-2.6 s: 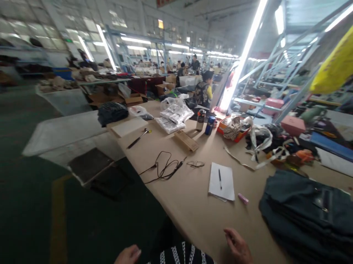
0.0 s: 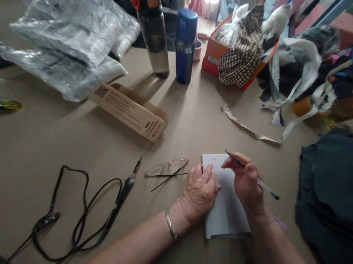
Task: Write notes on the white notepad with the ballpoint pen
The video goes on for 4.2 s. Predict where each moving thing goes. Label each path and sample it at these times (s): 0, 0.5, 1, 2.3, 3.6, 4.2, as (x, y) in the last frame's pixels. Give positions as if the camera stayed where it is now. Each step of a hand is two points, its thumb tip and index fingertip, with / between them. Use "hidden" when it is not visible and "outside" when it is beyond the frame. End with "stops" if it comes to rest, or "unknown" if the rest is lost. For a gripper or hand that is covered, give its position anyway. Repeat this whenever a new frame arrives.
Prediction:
black and clear ballpoint pen: (252, 175) (243, 173) stops
right hand: (249, 164)/(232, 156) (223, 162)/(220, 160) (220, 162)/(220, 165) (218, 162)/(218, 166) stops

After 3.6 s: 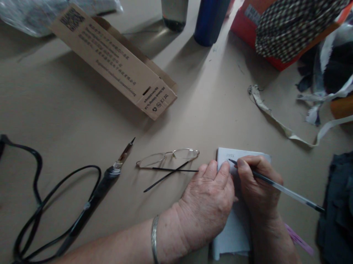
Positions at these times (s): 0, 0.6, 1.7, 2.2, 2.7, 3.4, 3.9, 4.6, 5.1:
black and clear ballpoint pen: (276, 185) (276, 185) (275, 185) (276, 186) (276, 185) (276, 185) (278, 186) (277, 186) (283, 188)

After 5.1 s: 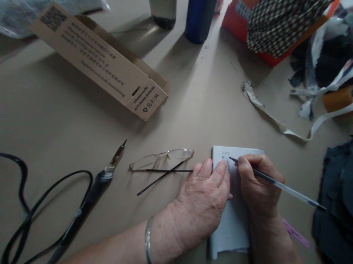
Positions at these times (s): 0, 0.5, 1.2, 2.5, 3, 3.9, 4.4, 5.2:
black and clear ballpoint pen: (277, 184) (274, 184) (274, 184) (273, 183) (284, 183) (276, 184) (278, 183) (279, 184)

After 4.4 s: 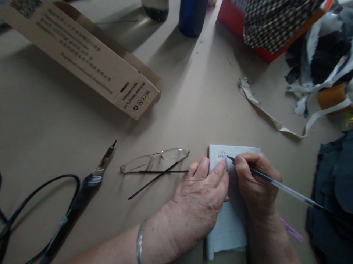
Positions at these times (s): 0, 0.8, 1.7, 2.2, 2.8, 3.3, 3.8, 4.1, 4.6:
black and clear ballpoint pen: (274, 182) (276, 183) (275, 183) (275, 183) (286, 184) (279, 182) stops
right hand: (238, 159)/(239, 164) (238, 159)/(239, 165) (238, 159)/(238, 165) (238, 160)/(238, 166) (249, 160)/(248, 165) (241, 160)/(242, 163) stops

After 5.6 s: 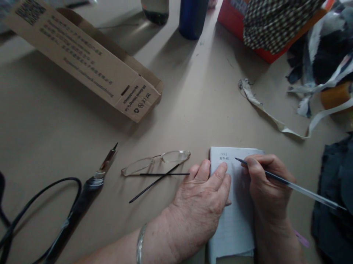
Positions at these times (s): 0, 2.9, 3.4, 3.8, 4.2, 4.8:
black and clear ballpoint pen: (290, 184) hidden hidden hidden (349, 196) (285, 175)
left hand: (229, 198)/(228, 178) (213, 180)/(217, 170) (205, 177)/(214, 168) (231, 194)/(226, 181) (241, 192)/(238, 178) (238, 196)/(238, 178)

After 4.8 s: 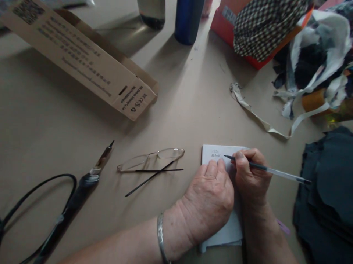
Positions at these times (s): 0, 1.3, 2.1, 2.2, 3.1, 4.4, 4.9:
black and clear ballpoint pen: (267, 169) (263, 170) (265, 169) (265, 169) (270, 169) (232, 146) (225, 218)
left hand: (227, 189)/(228, 173) (227, 187)/(227, 174) (227, 188)/(228, 172) (227, 188)/(228, 172) (228, 189)/(228, 174) (234, 200)/(229, 193) unknown
right hand: (239, 154)/(238, 163) (234, 156)/(234, 164) (236, 155)/(236, 163) (236, 155)/(235, 163) (241, 154)/(240, 163) (227, 154)/(221, 151) (221, 218)/(216, 207)

